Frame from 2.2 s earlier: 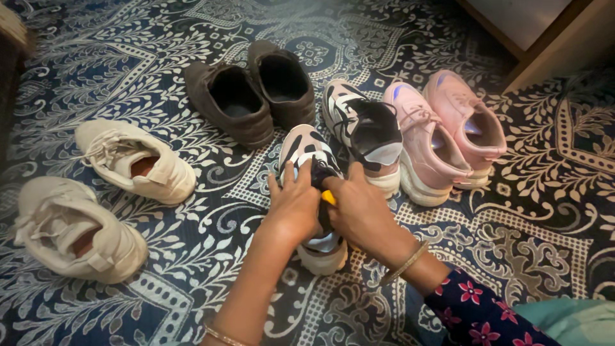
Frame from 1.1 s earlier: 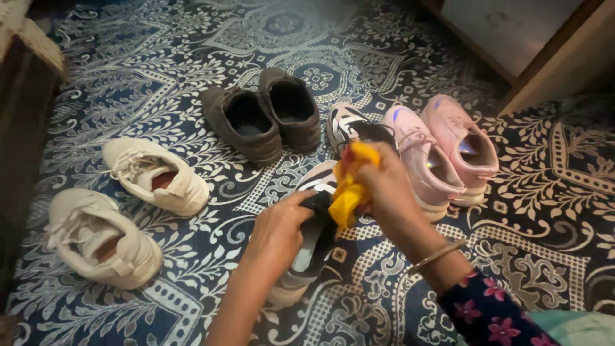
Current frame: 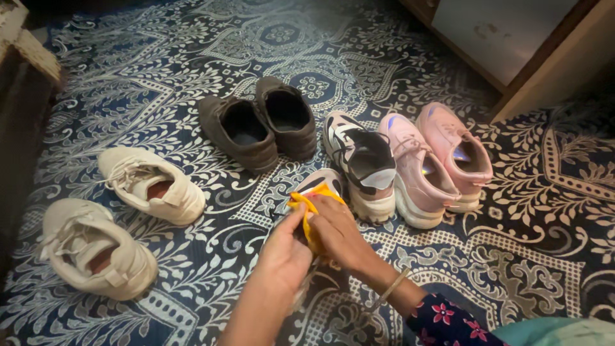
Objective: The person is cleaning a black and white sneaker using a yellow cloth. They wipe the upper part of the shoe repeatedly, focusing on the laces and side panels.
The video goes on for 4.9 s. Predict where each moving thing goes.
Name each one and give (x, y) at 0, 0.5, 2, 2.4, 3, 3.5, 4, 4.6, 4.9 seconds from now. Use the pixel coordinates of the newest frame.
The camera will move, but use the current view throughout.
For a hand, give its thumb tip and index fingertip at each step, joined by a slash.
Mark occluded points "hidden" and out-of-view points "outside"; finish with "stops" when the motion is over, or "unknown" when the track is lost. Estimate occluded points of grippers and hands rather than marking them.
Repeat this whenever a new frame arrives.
black, white and pink sneaker: (304, 229) (310, 212) (298, 205) (291, 216) (293, 220) (297, 214) (279, 232) (296, 219) (292, 225)
yellow patterned cloth: (313, 211) (312, 199) (279, 200) (300, 182) (314, 175) (286, 190) (302, 186) (338, 209) (312, 197)
left hand: (299, 206)/(311, 199) (292, 206)/(313, 198) (233, 178)/(273, 180) (239, 178)/(296, 166) (248, 178)/(304, 169) (233, 179)/(292, 171) (237, 181)/(284, 172) (276, 186)/(297, 187) (278, 185)/(309, 187)
right hand: (312, 221)/(304, 210) (316, 210)/(297, 194) (297, 222)/(277, 204) (307, 208)/(294, 184) (323, 181)/(319, 164) (301, 207)/(287, 188) (310, 210)/(303, 194) (354, 183)/(341, 176) (311, 215)/(298, 199)

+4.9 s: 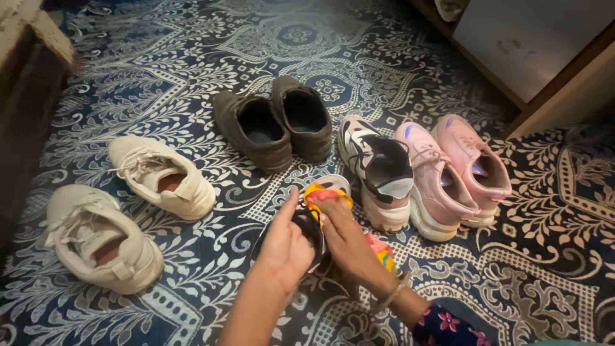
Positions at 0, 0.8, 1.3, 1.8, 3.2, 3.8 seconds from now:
black, white and pink sneaker: (306, 227) (295, 230) (292, 227) (326, 254) (310, 230) (305, 223)
yellow patterned cloth: (327, 200) (322, 202) (339, 223) (320, 204) (296, 196) (347, 245)
left hand: (294, 186)/(325, 190) (263, 180)/(304, 185) (331, 224)/(316, 241) (309, 206)/(324, 202) (288, 190)/(308, 178) (283, 192)/(305, 189)
right hand: (324, 218)/(312, 201) (325, 222)/(320, 211) (346, 205)/(341, 195) (329, 211)/(317, 191) (309, 212)/(307, 178) (294, 233)/(291, 195)

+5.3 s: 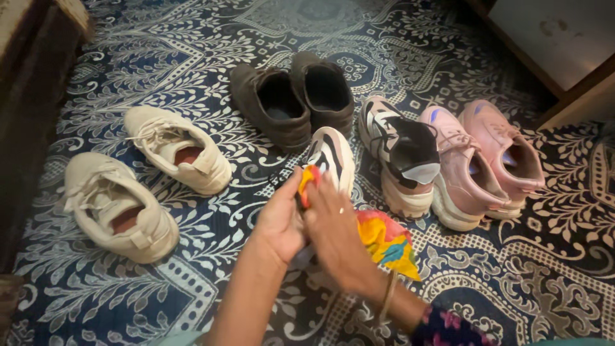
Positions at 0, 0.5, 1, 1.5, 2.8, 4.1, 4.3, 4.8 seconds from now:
black, white and pink sneaker: (322, 200) (318, 204) (324, 219) (328, 219) (325, 226) (322, 219) (328, 223) (316, 226)
yellow patterned cloth: (370, 231) (373, 233) (346, 192) (320, 193) (348, 199) (316, 208) (332, 178) (328, 195)
left hand: (296, 171)/(319, 174) (298, 173)/(319, 169) (316, 184)/(333, 179) (311, 186)/(328, 180) (323, 190)/(343, 190) (307, 183)/(325, 189) (314, 181)/(337, 183) (295, 181)/(316, 185)
right hand: (310, 213)/(311, 180) (316, 211)/(321, 184) (354, 182)/(349, 160) (336, 213)/(335, 199) (353, 178)/(351, 151) (329, 230)/(321, 218) (342, 195)/(337, 172) (329, 246)/(331, 206)

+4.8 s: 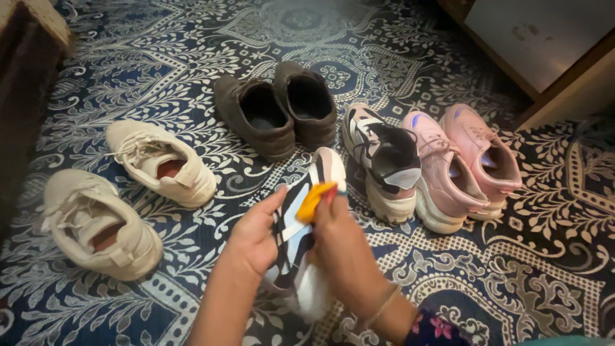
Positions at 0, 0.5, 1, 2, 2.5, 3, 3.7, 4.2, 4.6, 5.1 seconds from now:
black, white and pink sneaker: (306, 234) (305, 215) (303, 212) (307, 221) (294, 203) (314, 208) (306, 200) (294, 188) (318, 174) (309, 181)
yellow patterned cloth: (316, 202) (325, 188) (316, 212) (324, 207) (310, 197) (334, 193) (333, 177) (328, 172) (316, 193) (343, 156)
left hand: (284, 188)/(305, 192) (280, 176)/(302, 176) (303, 187)/(317, 187) (296, 188)/(308, 200) (283, 171)/(293, 185) (350, 199)/(354, 229) (350, 224)/(347, 189) (323, 203)/(311, 156) (291, 169)/(288, 136) (336, 185)/(321, 144)
right hand: (318, 253)/(320, 212) (332, 212)/(328, 176) (324, 232)/(323, 219) (326, 202)/(323, 192) (328, 223)/(322, 211) (334, 207)/(331, 194) (346, 192)/(327, 166) (342, 191)/(336, 181) (326, 198)/(316, 173) (356, 179)/(346, 153)

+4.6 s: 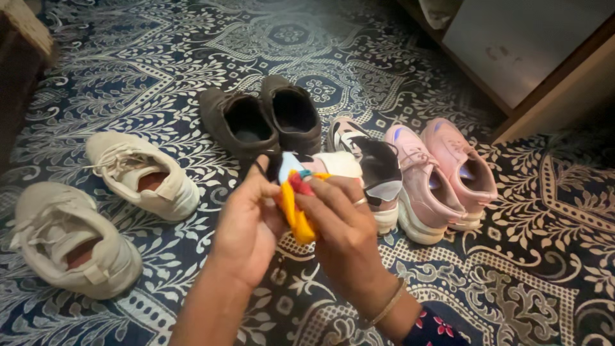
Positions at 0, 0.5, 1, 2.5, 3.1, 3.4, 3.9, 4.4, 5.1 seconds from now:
black, white and pink sneaker: (303, 187) (293, 195) (292, 197) (317, 234) (314, 231) (305, 235) (303, 231) (302, 227) (304, 235)
yellow patterned cloth: (299, 207) (327, 170) (334, 162) (294, 189) (316, 177) (301, 208) (289, 212) (274, 205) (289, 203)
left hand: (275, 183)/(273, 149) (319, 199)/(306, 157) (323, 202)/(313, 154) (281, 191)/(287, 186) (278, 176)/(287, 178) (280, 190)/(277, 189) (274, 188)/(280, 192) (266, 177)/(284, 187) (279, 183)/(286, 197)
right hand: (309, 212)/(299, 188) (339, 192)/(329, 167) (344, 175)/(335, 153) (308, 212)/(293, 196) (326, 199)/(316, 185) (316, 221)/(310, 214) (307, 234)/(283, 204) (288, 221)/(271, 191) (290, 233)/(292, 189)

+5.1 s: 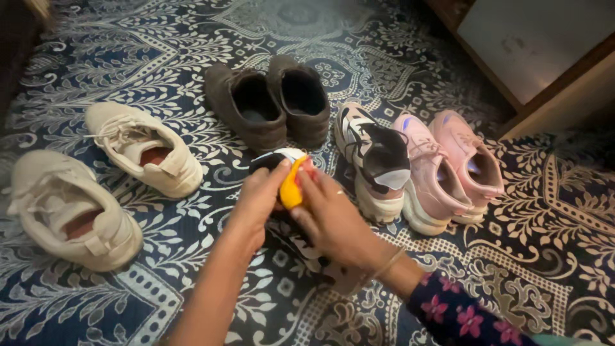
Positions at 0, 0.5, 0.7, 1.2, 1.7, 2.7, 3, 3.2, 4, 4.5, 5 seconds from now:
black, white and pink sneaker: (307, 216) (297, 208) (286, 209) (288, 210) (284, 203) (295, 233) (285, 234) (287, 232) (292, 242) (291, 234) (286, 232)
yellow patterned cloth: (295, 183) (287, 201) (299, 209) (266, 196) (272, 196) (304, 182) (283, 203) (295, 211) (293, 184) (290, 170) (297, 214)
left hand: (285, 163)/(291, 177) (275, 153)/(291, 168) (254, 147)/(286, 163) (246, 147)/(284, 166) (262, 150)/(282, 161) (287, 174)/(294, 175) (268, 170)/(276, 174) (271, 172)/(279, 174) (285, 177)/(291, 178) (278, 168)/(286, 172) (270, 164)/(279, 170)
right hand: (294, 212)/(299, 169) (302, 229)/(278, 196) (316, 236)/(298, 215) (287, 222)/(264, 186) (266, 211)/(271, 165) (304, 153)/(300, 140) (280, 231)/(285, 196) (295, 217)/(304, 206) (309, 209)/(303, 189) (298, 175)/(298, 163) (309, 224)/(305, 217)

